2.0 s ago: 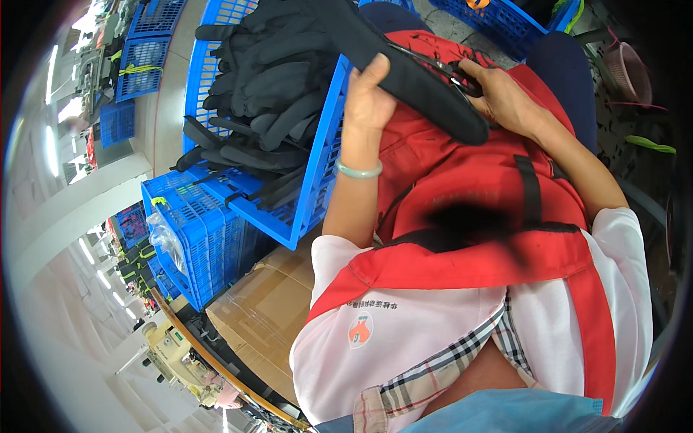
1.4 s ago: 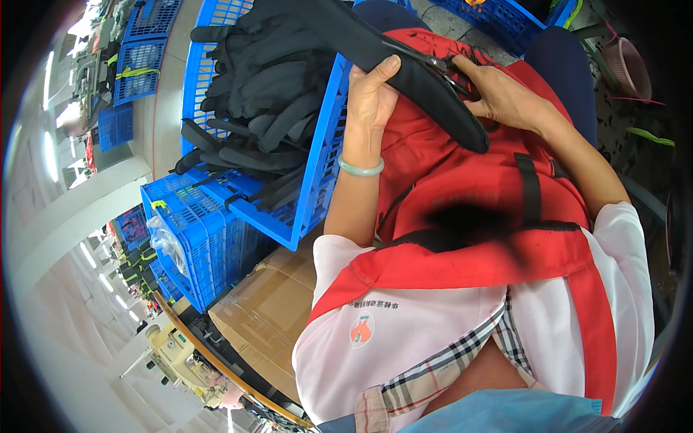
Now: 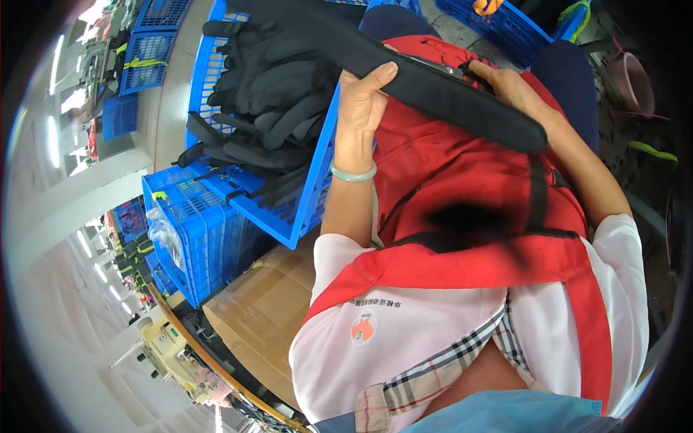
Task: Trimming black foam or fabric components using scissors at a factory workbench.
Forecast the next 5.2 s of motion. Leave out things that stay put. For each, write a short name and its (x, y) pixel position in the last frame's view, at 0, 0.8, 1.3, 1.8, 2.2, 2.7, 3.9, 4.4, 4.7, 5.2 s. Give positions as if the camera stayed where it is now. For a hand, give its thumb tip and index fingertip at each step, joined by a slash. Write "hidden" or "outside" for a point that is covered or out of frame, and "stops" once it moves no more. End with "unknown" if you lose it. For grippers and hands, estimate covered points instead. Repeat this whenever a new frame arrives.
black-handled scissors: (455, 71) (454, 74) (448, 70) (447, 70) (443, 67) (438, 62) outside outside outside outside
left hand: (395, 69)/(382, 47) (414, 73)/(399, 53) (407, 67)/(398, 52) (397, 62)/(390, 46) (399, 59)/(389, 44) (405, 60)/(397, 43) (500, 85)/(506, 74) (318, 73)/(315, 65) (286, 113)/(284, 103) (240, 112)/(225, 88)
right hand: (470, 93)/(468, 75) (470, 97)/(466, 82) (463, 94)/(462, 74) (461, 94)/(462, 80) (457, 92)/(456, 73) (446, 84)/(446, 68) outside (517, 4)/(514, 3) (506, 11)/(506, 9) (428, 20)/outside

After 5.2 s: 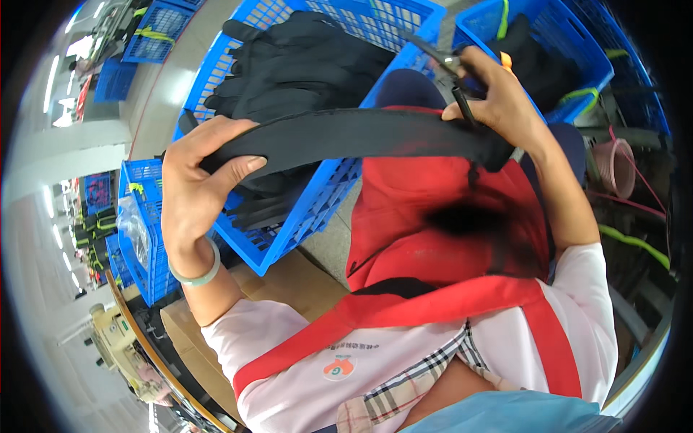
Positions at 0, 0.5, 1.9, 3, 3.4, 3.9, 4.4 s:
black-handled scissors: (453, 69) (488, 138) (493, 103) (493, 108) (490, 116) (447, 161) (456, 162)
black padded strap: (357, 132) (416, 145) (335, 53) (426, 183) (411, 197) (397, 198) (402, 202)
left hand: (253, 154)/(243, 124) (337, 114)/(334, 99) (352, 95)/(351, 70) (410, 212)/(393, 203) (440, 138)/(441, 131) (398, 118)/(401, 116) (408, 122)/(408, 120)
right hand: (449, 107)/(453, 75) (469, 171)/(475, 160) (468, 142)/(480, 127) (465, 126)/(475, 120) (464, 135)/(472, 129) (434, 215)/(451, 165) (442, 205)/(458, 175)

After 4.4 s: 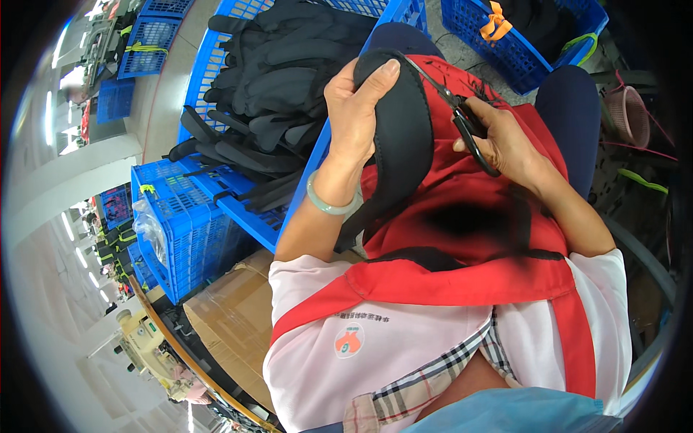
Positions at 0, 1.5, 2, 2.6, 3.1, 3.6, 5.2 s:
black-handled scissors: (457, 106) (487, 102) (515, 106) (534, 108) (545, 97) (540, 85) (499, 132)
black padded strap: (403, 149) (416, 152) (428, 157) (438, 163) (450, 167) (455, 167) (383, 65)
left hand: (393, 65)/(394, 64) (435, 79)/(437, 78) (461, 93)/(461, 89) (482, 112)/(481, 103) (500, 127)/(502, 114) (502, 132)/(505, 116) (431, 106)/(423, 76)
right hand: (449, 152)/(462, 122) (481, 141)/(498, 126) (509, 152)/(525, 110) (532, 153)/(544, 111) (555, 144)/(557, 86) (553, 119)/(554, 75) (502, 189)/(505, 134)

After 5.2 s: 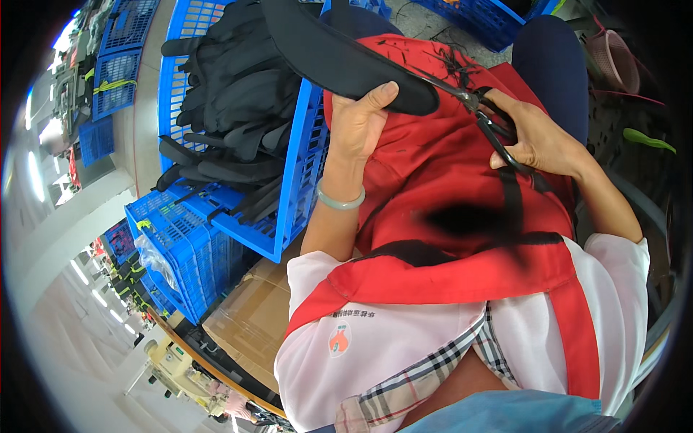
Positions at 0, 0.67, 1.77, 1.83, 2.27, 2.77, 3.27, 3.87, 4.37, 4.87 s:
black-handled scissors: (474, 105) (466, 106) (449, 100) (450, 99) (438, 96) (431, 94) (431, 84) (428, 78) stops
black padded strap: (330, 60) (333, 61) (330, 69) (330, 69) (323, 72) (325, 72) (336, 62) (338, 59) (346, 65) (348, 58)
left hand: (392, 91)/(376, 60) (396, 91)/(378, 64) (378, 90)/(363, 65) (377, 90)/(361, 65) (378, 92)/(361, 67) (385, 94)/(369, 68) (384, 83)/(368, 58) (375, 74)/(361, 49) (378, 78)/(365, 52) (375, 71)/(366, 50)
right hand: (486, 169)/(482, 105) (466, 147)/(480, 119) (462, 155)/(461, 100) (458, 150)/(458, 95) (449, 148)/(452, 97) (444, 125)/(448, 101) (449, 116)/(445, 86) (439, 113)/(442, 84) (438, 111)/(440, 87) (435, 102)/(439, 77)

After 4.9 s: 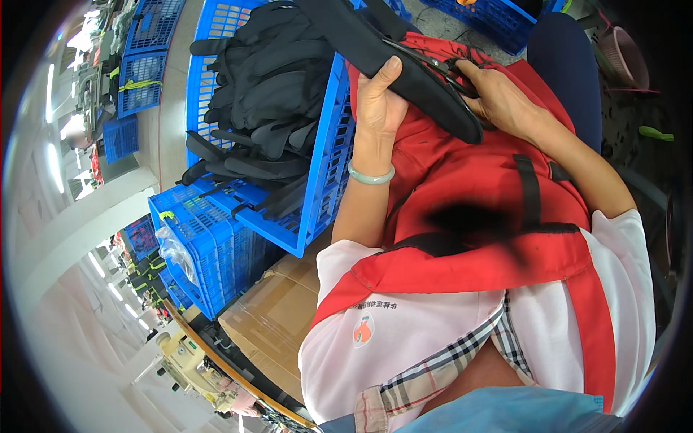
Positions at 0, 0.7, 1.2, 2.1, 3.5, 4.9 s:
black padded strap: (372, 52) (382, 54) (374, 54) (376, 58) (399, 77) (411, 86)
left hand: (398, 63)/(389, 46) (401, 60)/(389, 42) (400, 67)/(389, 49) (403, 72)/(393, 52) (392, 74)/(379, 51) (383, 64)/(373, 47)
right hand: (455, 95)/(458, 72) (460, 99)/(464, 70) (463, 115)/(466, 70) (467, 105)/(467, 82) (465, 94)/(456, 67) (447, 90)/(451, 73)

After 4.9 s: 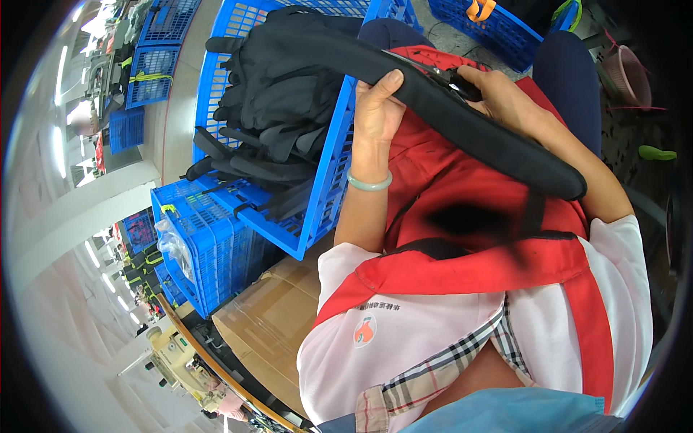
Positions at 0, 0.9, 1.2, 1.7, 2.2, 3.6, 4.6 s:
black-handled scissors: (446, 79) (439, 76) (442, 74) (432, 70) (430, 67) (392, 41) (385, 29)
black padded strap: (420, 95) (412, 87) (412, 86) (408, 84) (403, 85) (395, 82) (412, 76)
left hand: (396, 73)/(387, 56) (398, 71)/(386, 59) (388, 66)/(379, 51) (378, 60)/(367, 44) (346, 46)/(341, 36) (327, 35)/(318, 29) (340, 26)/(336, 19)
right hand: (454, 102)/(458, 85) (452, 103)/(455, 79) (451, 96)/(459, 83) (437, 88)/(446, 74) (433, 86)/(439, 70) (410, 64)/(408, 40) (398, 53)/(402, 39)

